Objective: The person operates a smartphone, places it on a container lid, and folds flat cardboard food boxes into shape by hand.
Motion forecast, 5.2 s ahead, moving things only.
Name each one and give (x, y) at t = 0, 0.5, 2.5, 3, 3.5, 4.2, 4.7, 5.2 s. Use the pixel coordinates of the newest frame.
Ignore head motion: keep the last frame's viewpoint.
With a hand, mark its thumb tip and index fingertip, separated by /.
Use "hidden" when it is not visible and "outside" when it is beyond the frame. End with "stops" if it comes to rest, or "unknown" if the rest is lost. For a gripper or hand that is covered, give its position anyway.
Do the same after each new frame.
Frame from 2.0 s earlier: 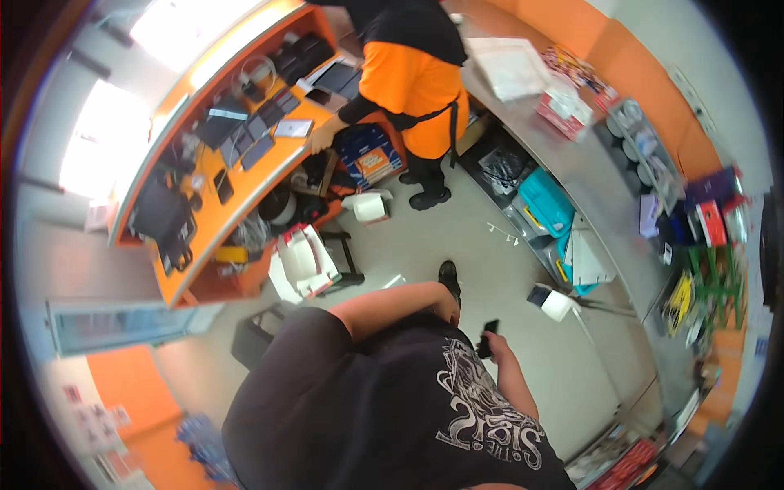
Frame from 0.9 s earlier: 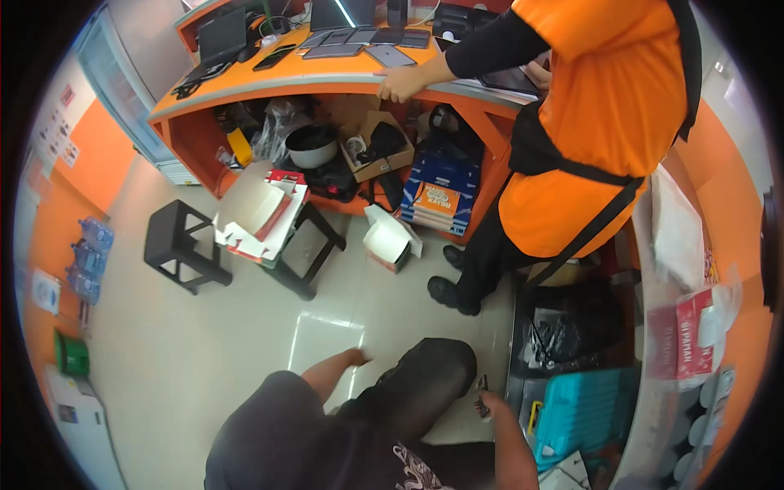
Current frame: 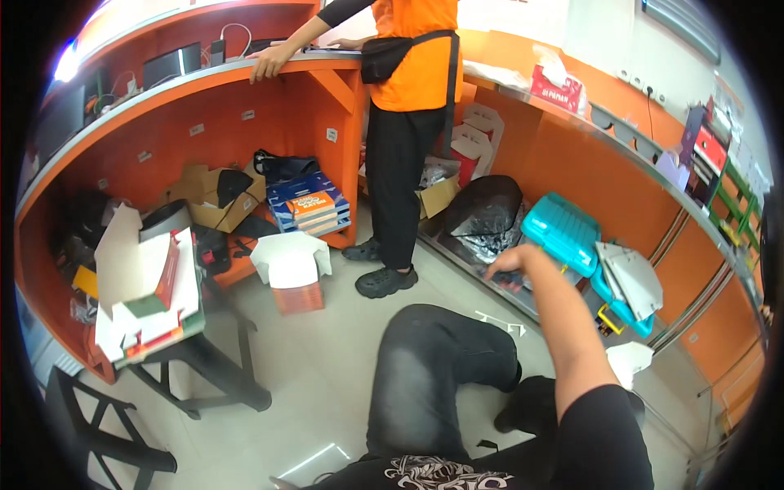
smartphone: (547, 321) (576, 335) (531, 378) (525, 386) (522, 383) (527, 387) stops
left hand: (271, 485)/(256, 488) (391, 356)/(407, 359) unknown
right hand: (485, 275)/(491, 279) (531, 340)/(538, 339) (514, 367)/(507, 375) (513, 383)/(511, 387) (519, 378)/(516, 377) (545, 381)/(548, 382) (545, 386)/(551, 393) (537, 385)/(545, 388)

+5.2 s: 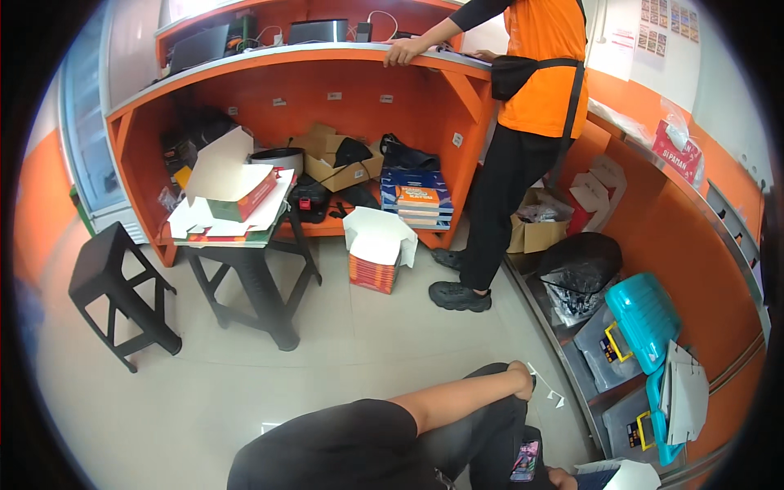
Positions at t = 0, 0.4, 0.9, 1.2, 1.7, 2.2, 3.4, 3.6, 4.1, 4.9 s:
stack of flat white box blanks: (687, 394) (687, 394) (687, 394) (685, 396) (683, 402) (686, 391) (654, 350) (537, 382) (500, 384) (513, 381)
left hand: (522, 392)/(518, 386) (521, 394)/(506, 381) (514, 395)/(498, 375) (517, 397)/(503, 379) (524, 399)/(513, 386) (524, 393)/(517, 384) (528, 340)/(531, 356) (479, 303)/(511, 337) (479, 368)/(489, 358) (493, 357)/(501, 348)
right hand: (540, 465)/(544, 473) (545, 463)/(550, 470) (637, 437)/(648, 432) (660, 435)/(663, 436) (663, 434)/(663, 435) (679, 420)/(681, 417) (662, 422)/(673, 405) (552, 434)/(558, 424) (500, 447)/(498, 431) (493, 457)/(505, 439)

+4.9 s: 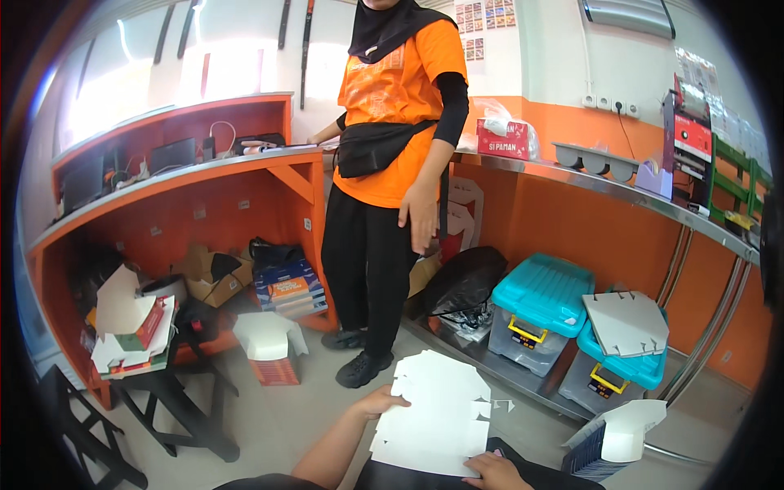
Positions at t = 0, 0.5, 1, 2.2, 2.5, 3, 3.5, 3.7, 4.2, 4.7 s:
left hand: (409, 401)/(416, 390) (422, 398)/(429, 394) (422, 397)/(429, 393) (429, 394)/(430, 397) stops
right hand: (466, 482)/(467, 463) (471, 479)/(474, 463) (473, 476)/(477, 461) (462, 484)/(472, 465) (462, 478)/(472, 463) (463, 482)/(470, 464) (474, 470)/(475, 464) stops

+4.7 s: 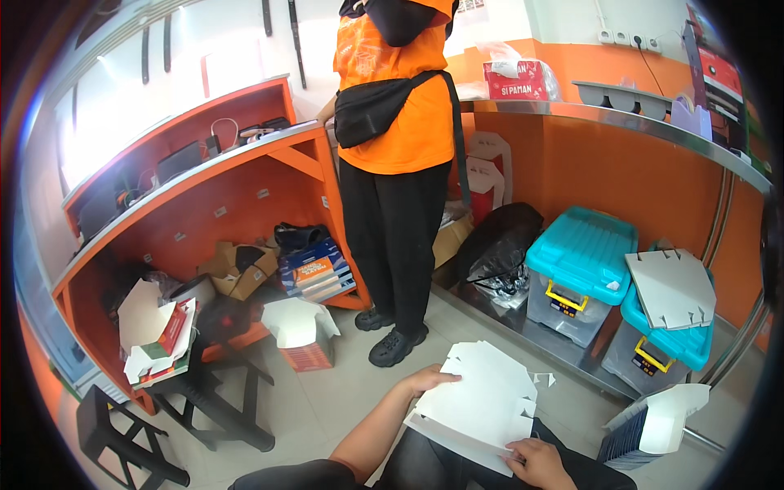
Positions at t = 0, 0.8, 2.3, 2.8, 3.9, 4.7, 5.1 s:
smartphone: hidden hidden (527, 450) (523, 453) (596, 420) (587, 422) (566, 424)
stack of flat white box blanks: (474, 403) (475, 405) (456, 411) (457, 412) (519, 438) (515, 444) (515, 444)
left hand: (460, 374)/(463, 376) (466, 373)/(466, 375) (412, 386)/(422, 370) (411, 383)/(423, 369) (490, 422)/(498, 409) (536, 398)/(536, 374) (553, 425)/(566, 418)
right hand: (508, 455)/(509, 451) (514, 443)/(515, 445) (517, 473)/(542, 445) (530, 454)/(531, 456) (583, 447)/(605, 404) (574, 443)/(595, 406) (556, 444)/(576, 409)

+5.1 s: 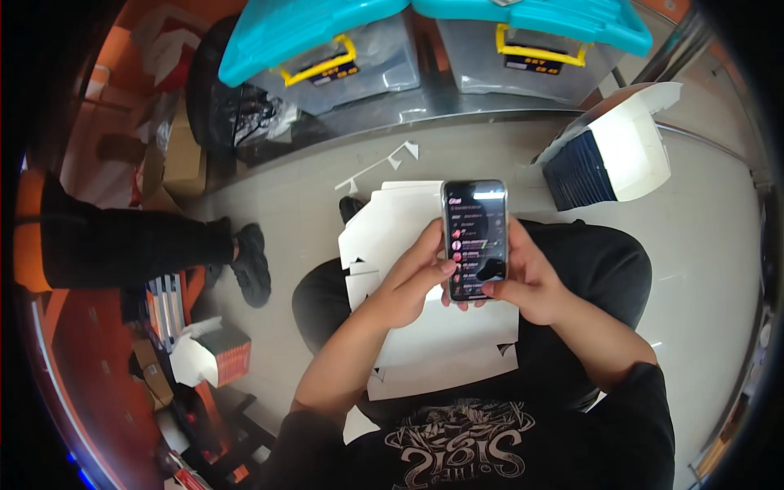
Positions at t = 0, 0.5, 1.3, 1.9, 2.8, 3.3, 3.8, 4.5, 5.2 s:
smartphone: (475, 240) (468, 245) (465, 246) (460, 249) (477, 256) (474, 250) (473, 230) outside hidden
stack of flat white box blanks: (429, 306) (429, 306) (429, 306) (429, 306) (429, 306) (429, 306) (429, 306) (449, 276) (450, 294)
left hand: (454, 261)/(469, 224) (442, 271)/(467, 226) (442, 259)/(464, 215) (441, 254)/(461, 213) (457, 279)/(469, 225) (457, 276)/(471, 229) (447, 255)/(455, 215) (400, 221)/(394, 185) (392, 224)/(381, 203)
right hand: (483, 284)/(473, 206) (495, 278)/(476, 216) (476, 291)/(469, 214) (477, 278)/(474, 208) (488, 243)/(487, 242) (487, 244)/(485, 237) (468, 239)/(482, 200) outside (490, 370)/(477, 365)

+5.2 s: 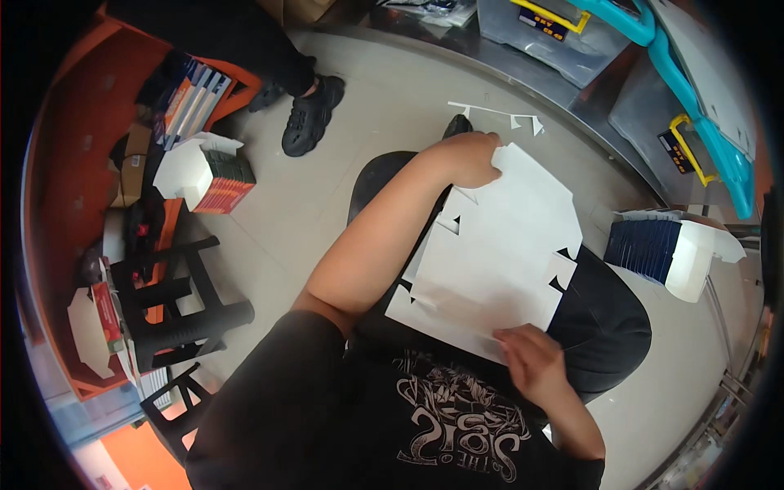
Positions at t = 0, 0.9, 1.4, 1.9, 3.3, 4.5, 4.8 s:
stack of flat white box blanks: (488, 257) (480, 272) stops
blue and white cardboard food box: (490, 251) (552, 177) (562, 184) (528, 174) (396, 203) (432, 207) (435, 236)
left hand: (498, 165)/(493, 142) (544, 182)/(553, 171) (550, 202)/(554, 200) (520, 196)/(540, 169) (459, 250)/(468, 227) (328, 206)/(320, 178) (361, 215)/(360, 190)
right hand: (504, 344)/(500, 332) (597, 210)/(621, 178) (575, 215)/(604, 207) (563, 198)/(606, 164) (472, 257)/(500, 224) (480, 241)/(474, 192) (465, 267)/(436, 233)

